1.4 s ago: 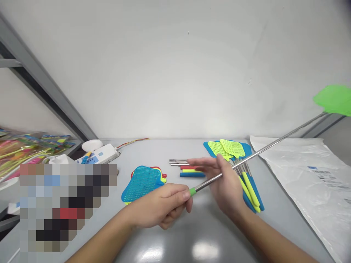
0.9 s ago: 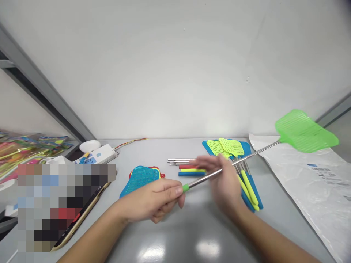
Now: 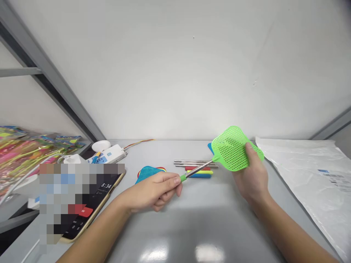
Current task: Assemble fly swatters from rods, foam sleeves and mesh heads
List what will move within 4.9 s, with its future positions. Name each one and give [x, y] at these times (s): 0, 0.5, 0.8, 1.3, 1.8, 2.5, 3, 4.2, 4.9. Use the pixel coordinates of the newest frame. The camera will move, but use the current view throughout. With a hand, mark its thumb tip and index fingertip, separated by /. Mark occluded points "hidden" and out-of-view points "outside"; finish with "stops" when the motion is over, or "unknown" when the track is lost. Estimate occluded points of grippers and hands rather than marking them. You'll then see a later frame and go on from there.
green fly swatter: [211, 162] [215, 162] [217, 159] [185, 177] [201, 162] [265, 164] [254, 165] [259, 170] [247, 163]
left hand: [183, 178]/[179, 195] [187, 177]/[185, 196] [196, 179]/[201, 201] [176, 163]/[177, 169] [164, 156]/[172, 156] [186, 167]/[191, 171] [188, 170]/[190, 175] [187, 171]/[188, 177] [190, 176]/[190, 183]
right hand: [249, 144]/[237, 139] [224, 156]/[212, 152] [201, 176]/[198, 182] [186, 198]/[196, 206] [218, 193]/[212, 175] [275, 190]/[271, 178] [261, 181]/[256, 168] [257, 180]/[252, 175] [259, 175]/[256, 171]

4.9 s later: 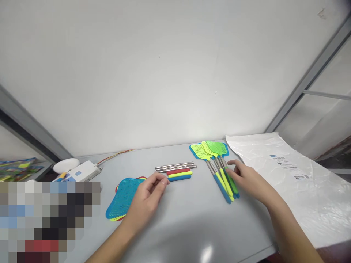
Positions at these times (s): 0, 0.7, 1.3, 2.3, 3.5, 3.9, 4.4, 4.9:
telescopic metal rod: [174, 165] [163, 169] [165, 164] [180, 175] hidden hidden [88, 215] [184, 178]
blue foam sleeve: [179, 178] [179, 178] [179, 178] [178, 202] [176, 198] [172, 197] [173, 191] [189, 183]
left hand: [167, 181]/[169, 188] [168, 191]/[167, 189] [168, 191]/[165, 191] [185, 204]/[179, 199] [177, 204]/[175, 211] [173, 203]/[168, 212] [173, 192]/[172, 208] [178, 193]/[184, 186]
right hand: [227, 168]/[226, 166] [173, 164]/[174, 167] [173, 161]/[173, 162] [209, 174]/[210, 166] [171, 134]/[177, 160] [169, 133]/[172, 163] [171, 133]/[177, 158] [224, 138]/[224, 150]

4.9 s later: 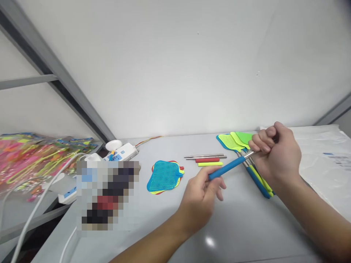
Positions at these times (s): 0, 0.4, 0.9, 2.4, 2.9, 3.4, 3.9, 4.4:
telescopic metal rod: [248, 156] [248, 155] [219, 173] [201, 185] [186, 187] [164, 170] [177, 179] [179, 166]
blue foam sleeve: [226, 168] [224, 170] [198, 166] [179, 167] [166, 156] [147, 154] [164, 162] [159, 157]
blue mesh head: [164, 176] [164, 176] [164, 176] [164, 176] [164, 176] [161, 184] [177, 189] [220, 170]
left hand: [217, 176]/[221, 171] [211, 178]/[207, 191] [177, 159]/[188, 164] [176, 156]/[180, 172] [164, 141]/[168, 154] [141, 140]/[140, 140] [160, 147]/[157, 147] [155, 148]/[153, 150]
right hand: [274, 123]/[275, 136] [262, 136]/[256, 148] [226, 181]/[224, 180] [205, 191]/[209, 204] [205, 183]/[200, 192] [177, 186]/[173, 179] [204, 188]/[193, 189] [240, 166]/[239, 159]

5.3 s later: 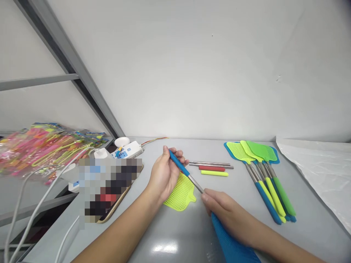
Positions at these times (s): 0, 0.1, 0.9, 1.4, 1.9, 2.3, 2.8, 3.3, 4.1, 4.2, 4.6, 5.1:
telescopic metal rod: [195, 183] [196, 182] [199, 183] [222, 193] [223, 183] [208, 178] [201, 173] [196, 170] [207, 169] [213, 176] [223, 186] [224, 187]
blue foam sleeve: [179, 163] [181, 163] [182, 166] [188, 176] [194, 188] [199, 197] [190, 220] [190, 216] [195, 209] [198, 214] [194, 231] [193, 233]
blue mesh head: [233, 243] [233, 242] [243, 244] [287, 235] [295, 214] [244, 217] [236, 187] [223, 169] [264, 157] [266, 152] [256, 153] [251, 154]
left hand: [167, 146]/[174, 151] [169, 146]/[177, 151] [171, 147]/[179, 158] [220, 201]/[216, 202] [218, 190]/[218, 202] [219, 186]/[216, 190] [212, 177]/[212, 183] [211, 178]/[210, 179] [207, 174]/[219, 186] [212, 180]/[224, 195] [222, 193]/[233, 212] [223, 195]/[232, 213]
right hand: [201, 192]/[210, 209] [202, 191]/[211, 207] [206, 190]/[218, 211] [227, 190]/[248, 209] [244, 160]/[246, 177] [217, 175]/[211, 173] [217, 185]/[207, 188] [221, 175]/[225, 186] [250, 163]/[249, 165] [260, 156]/[254, 163] [256, 155]/[256, 173] [252, 156]/[255, 171]

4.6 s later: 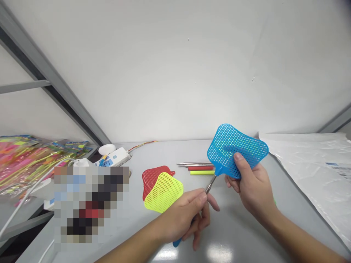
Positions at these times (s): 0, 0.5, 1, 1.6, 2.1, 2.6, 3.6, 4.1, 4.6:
telescopic metal rod: [209, 186] [210, 187] [208, 186] [206, 185] [205, 183] [202, 184] [221, 175] [230, 165] [227, 167]
blue foam sleeve: [181, 236] [180, 239] [180, 234] [174, 243] [171, 241] [166, 243] [156, 249] [155, 245] [156, 250]
blue mesh head: [235, 151] [232, 152] [229, 153] [224, 154] [223, 154] [222, 153] [284, 108] [304, 95] [289, 98]
left hand: [207, 194]/[219, 211] [209, 195]/[218, 212] [206, 193]/[216, 214] [206, 191]/[205, 210] [205, 190]/[207, 207] [204, 187]/[200, 206] [207, 197]/[198, 216] [205, 193]/[196, 213] [207, 199]/[202, 221]
right hand: [236, 154]/[238, 170] [233, 154]/[237, 169] [229, 154]/[235, 168] [222, 158]/[229, 169] [217, 160]/[224, 169] [223, 155]/[230, 162] [243, 143]/[236, 151] [224, 162]/[218, 175] [227, 159]/[220, 173]

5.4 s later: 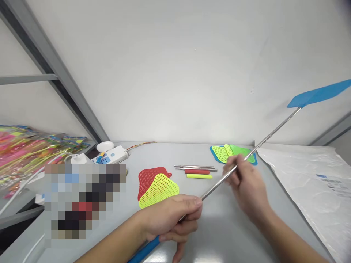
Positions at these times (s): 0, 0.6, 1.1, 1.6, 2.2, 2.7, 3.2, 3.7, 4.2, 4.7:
telescopic metal rod: [237, 166] [235, 163] [262, 155] [258, 158] [242, 166] [242, 168] [247, 167] [245, 170] [237, 175] [215, 182]
blue foam sleeve: [146, 249] [142, 247] [147, 232] [146, 230] hidden hidden hidden hidden hidden hidden
blue mesh head: [320, 94] [309, 95] hidden hidden hidden hidden hidden [309, 132] [304, 143] [262, 154]
left hand: [201, 201]/[190, 220] [200, 199]/[193, 218] [195, 197]/[183, 215] [196, 197]/[182, 217] [194, 195]/[188, 213] [194, 194]/[188, 214] [189, 192]/[184, 212] [192, 192]/[187, 214] [189, 191]/[184, 213] [190, 190]/[184, 212]
right hand: [241, 155]/[229, 166] [227, 162]/[218, 171] [263, 145]/[254, 158] [231, 168]/[218, 180] [234, 166]/[222, 171] [247, 154]/[231, 152] [269, 144]/[253, 140] [225, 167]/[206, 166] [265, 147]/[246, 143] [243, 154]/[218, 153]

